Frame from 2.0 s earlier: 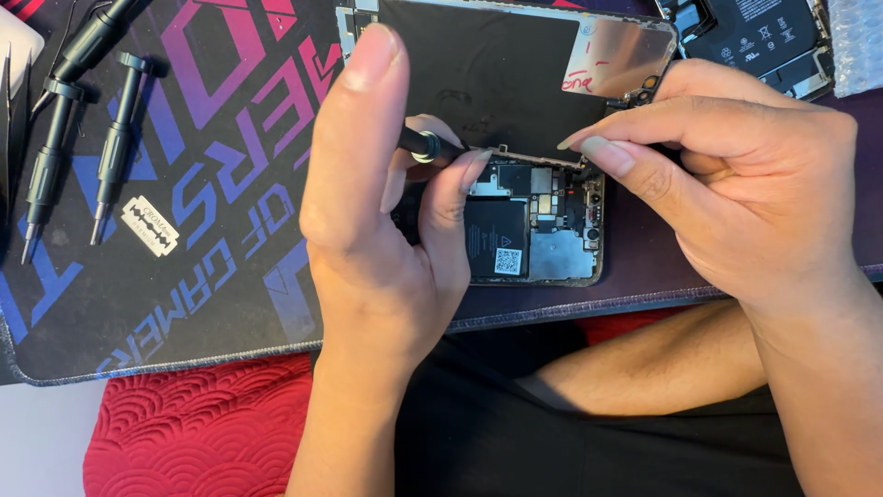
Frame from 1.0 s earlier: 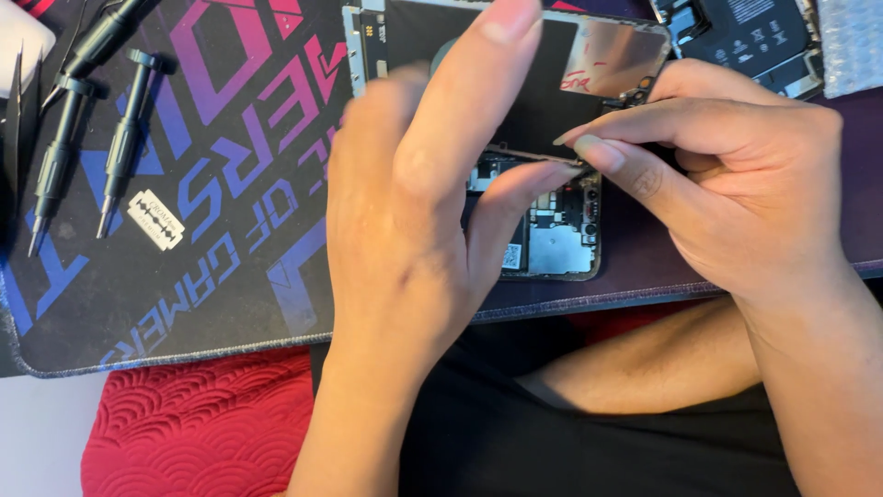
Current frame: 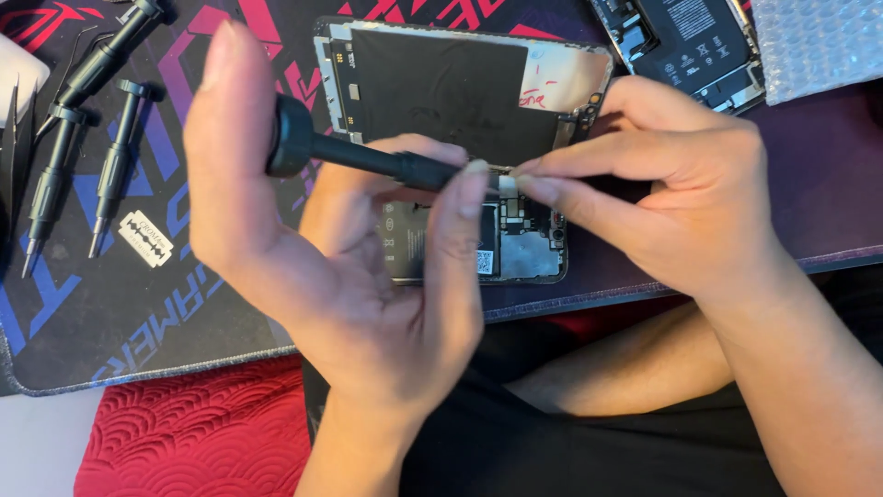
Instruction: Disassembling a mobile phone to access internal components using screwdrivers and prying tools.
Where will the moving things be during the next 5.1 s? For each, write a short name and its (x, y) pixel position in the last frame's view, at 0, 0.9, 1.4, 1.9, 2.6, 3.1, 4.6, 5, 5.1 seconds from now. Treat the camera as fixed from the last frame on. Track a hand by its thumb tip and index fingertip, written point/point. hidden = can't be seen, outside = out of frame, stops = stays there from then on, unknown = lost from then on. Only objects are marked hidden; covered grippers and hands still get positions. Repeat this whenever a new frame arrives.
dark precision screwdriver: (386, 164) (262, 172) (324, 110) (313, 224) (298, 349) (297, 339) (319, 327) stops
phone display panel: (458, 94) (449, 99) (462, 152) (408, 196) (301, 245) (295, 221) (321, 205) stops
left hand: (465, 168)/(256, 77) (445, 137)/(273, 51) (382, 121)/(325, 82) (321, 186)/(279, 186) (304, 274)/(258, 266) (303, 262)/(265, 257) (313, 262)/(290, 242) stops
right hand: (532, 197)/(534, 170) (530, 215)/(530, 181) (535, 212)/(535, 183) (641, 215)/(643, 189) outside (293, 39)/outside (299, 56)/(243, 5) outside (299, 2)/outside

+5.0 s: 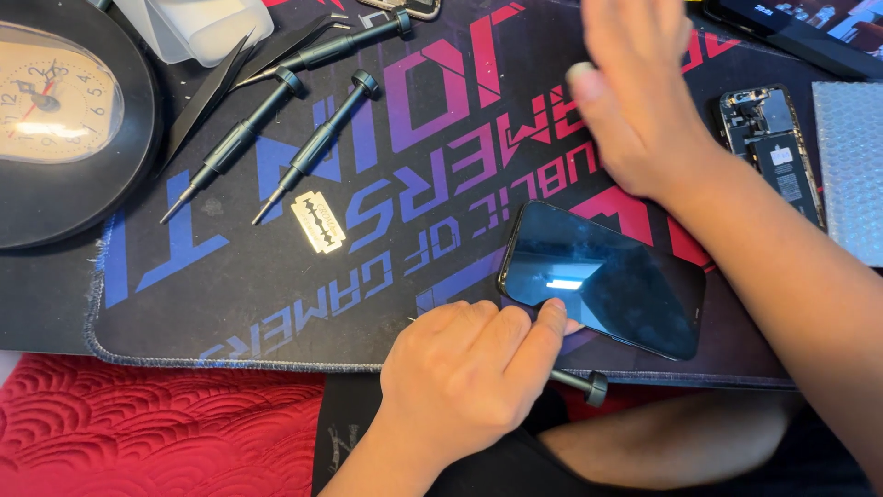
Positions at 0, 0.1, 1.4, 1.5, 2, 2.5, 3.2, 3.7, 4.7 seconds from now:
dark precision screwdriver: (563, 378) (562, 375) (635, 350) (632, 338) (625, 355) (638, 351) (493, 36) (460, 7) (605, 326)
phone display panel: (603, 279) (603, 279) (618, 236) (615, 234) (612, 238) (610, 238) (609, 256) (618, 235) (628, 225)
small metal connector cover plate: (632, 286) (632, 286) (632, 286) (632, 286) (633, 287) (652, 286) hidden hidden (489, 57)
left hand: (550, 318)/(551, 296) (546, 316)/(552, 297) (595, 313)/(632, 273) (593, 296)/(626, 267) (603, 283)/(622, 261) (617, 277)/(641, 259) (472, 51)/(476, 35) (450, 23)/outside (584, 295)/(612, 272)
right hand: (576, 89)/outside (635, 129)/(629, 23) (720, 295)/(706, 272) (719, 293)/(706, 273) (711, 294)/(698, 271) (708, 296)/(696, 277) (705, 316)/(686, 280) (721, 289)/(707, 257) (717, 284)/(710, 276)

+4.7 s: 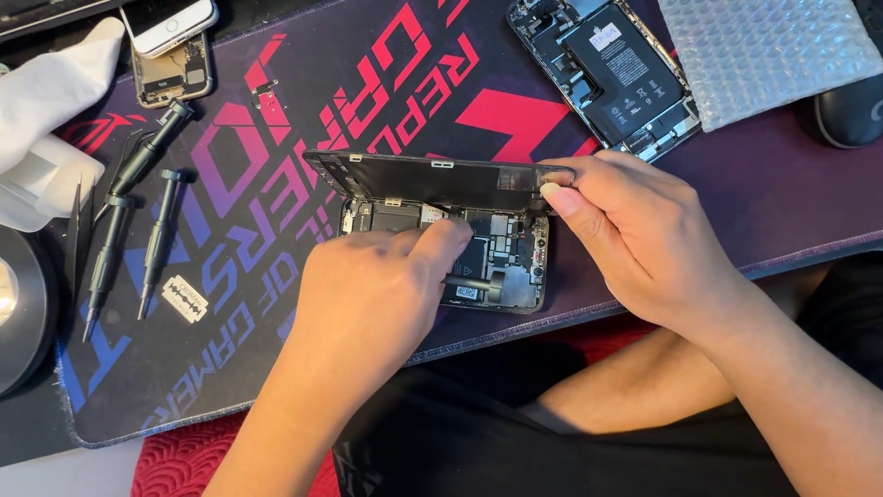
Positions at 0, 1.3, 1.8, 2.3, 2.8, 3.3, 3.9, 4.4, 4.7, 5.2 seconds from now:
dark precision screwdriver: (462, 283) (486, 304) (532, 309) (493, 290) (375, 306) (446, 306) (405, 292) (449, 298) (472, 288) (438, 284)
left hand: (432, 260)/(447, 230) (524, 308)/(539, 253) (558, 325)/(524, 251) (537, 300)/(541, 275) (424, 305)/(437, 239) (483, 327)/(479, 234) (451, 304)/(452, 233) (481, 326)/(487, 234) (487, 320)/(461, 234) (469, 308)/(466, 247)

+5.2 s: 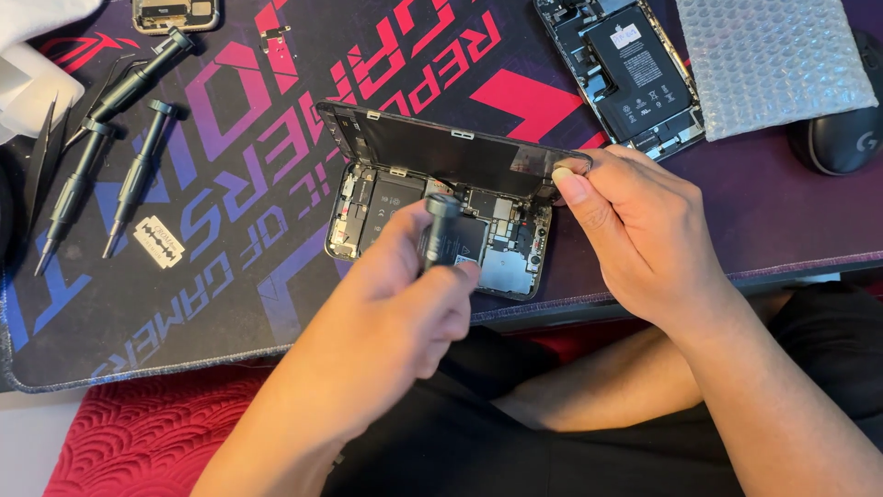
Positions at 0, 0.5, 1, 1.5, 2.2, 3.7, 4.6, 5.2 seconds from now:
dark precision screwdriver: (435, 246) (473, 232) (410, 239) (351, 383) (411, 436) outside (490, 369) (364, 277)
opened phone body with QR-labelled battery: (436, 231) (436, 231) (436, 231) (436, 231) (436, 231) (472, 228) (486, 233) (489, 236)
phone display panel: (446, 150) (441, 155) (447, 145) (517, 138) (598, 351) (426, 3) stops
left hand: (464, 270)/(466, 217) (474, 269)/(467, 231) (442, 228)/(451, 217) (396, 342)/(400, 302) (460, 414)/(489, 418) outside (529, 379)/(440, 283) (385, 289)/(375, 250)
right hand: (562, 182)/(555, 179) (558, 187)/(548, 178) (566, 175)/(562, 176) (670, 159)/(628, 155) (745, 309)/(704, 245) (524, 300)/(557, 172) (565, 224)/(533, 145) (503, 313)/(490, 125)

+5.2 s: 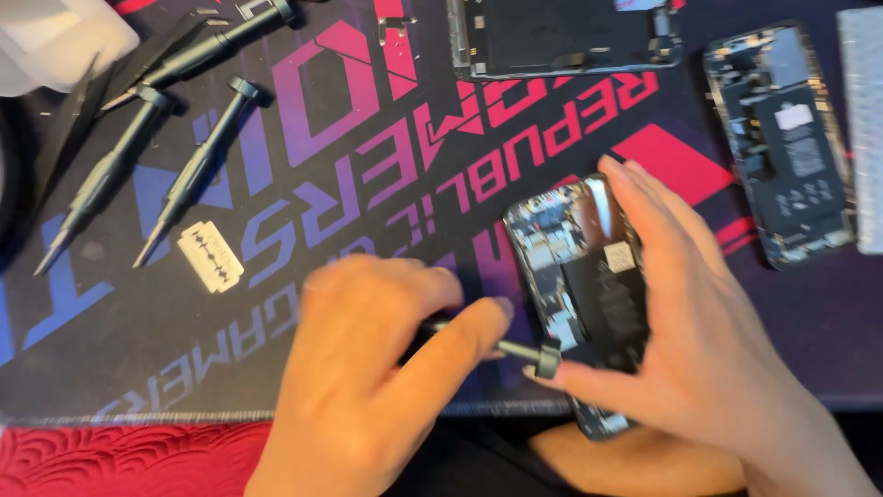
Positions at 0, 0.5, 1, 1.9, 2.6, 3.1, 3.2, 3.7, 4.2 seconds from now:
dark precision screwdriver: (476, 340) (519, 372) (518, 395) (547, 343) (522, 357) (504, 272) (503, 270) (505, 263) (474, 383)
opened phone body with QR-labelled battery: (586, 297) (579, 307) (587, 330) (585, 318) (604, 328) (641, 327) (646, 325) (609, 334) (587, 333)
left hand: (497, 356)/(499, 312) (509, 308)/(510, 309) (512, 331)/(509, 335) (501, 328)/(483, 318) (496, 313)/(482, 316) (492, 313)/(472, 309) (493, 306)/(465, 306) (484, 296)/(459, 299) (480, 355)/(502, 323)
right hand: (567, 371)/(617, 178) (566, 430)/(595, 245) (568, 449)/(584, 239) (556, 436)/(576, 226) (562, 426)/(583, 223) (564, 412)/(594, 200) (566, 406)/(600, 196) (558, 400)/(580, 195) (546, 405)/(590, 206)

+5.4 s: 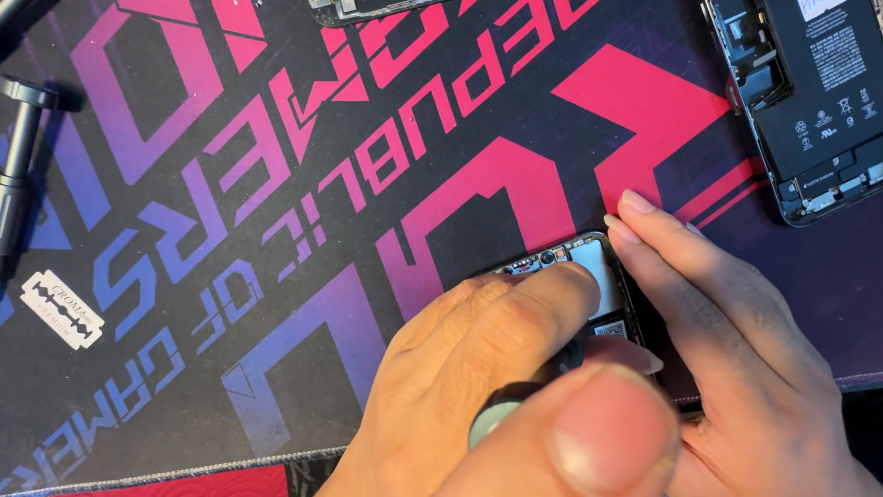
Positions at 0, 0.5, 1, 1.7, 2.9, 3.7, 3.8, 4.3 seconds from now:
dark precision screwdriver: (531, 393) (688, 442) (677, 311) (592, 281) (486, 250) (520, 259) (511, 254) (654, 272)
opened phone body with QR-labelled battery: (596, 338) (587, 383) (585, 345) (620, 383) (596, 365) stops
left hand: (669, 429)/(636, 385) (663, 413)/(670, 316) (726, 304)/(816, 286) (588, 275)/(618, 195) (528, 247)/(448, 184) (538, 260)/(504, 204) (541, 257)/(505, 198) (602, 245)/(727, 250)
right hand: (595, 358)/(618, 244) (572, 389)/(612, 246) (586, 340)/(620, 192) (570, 312)/(641, 199) (698, 264)/(666, 199) (764, 233)/(697, 177) (727, 240)/(694, 182) (700, 261)/(698, 231)

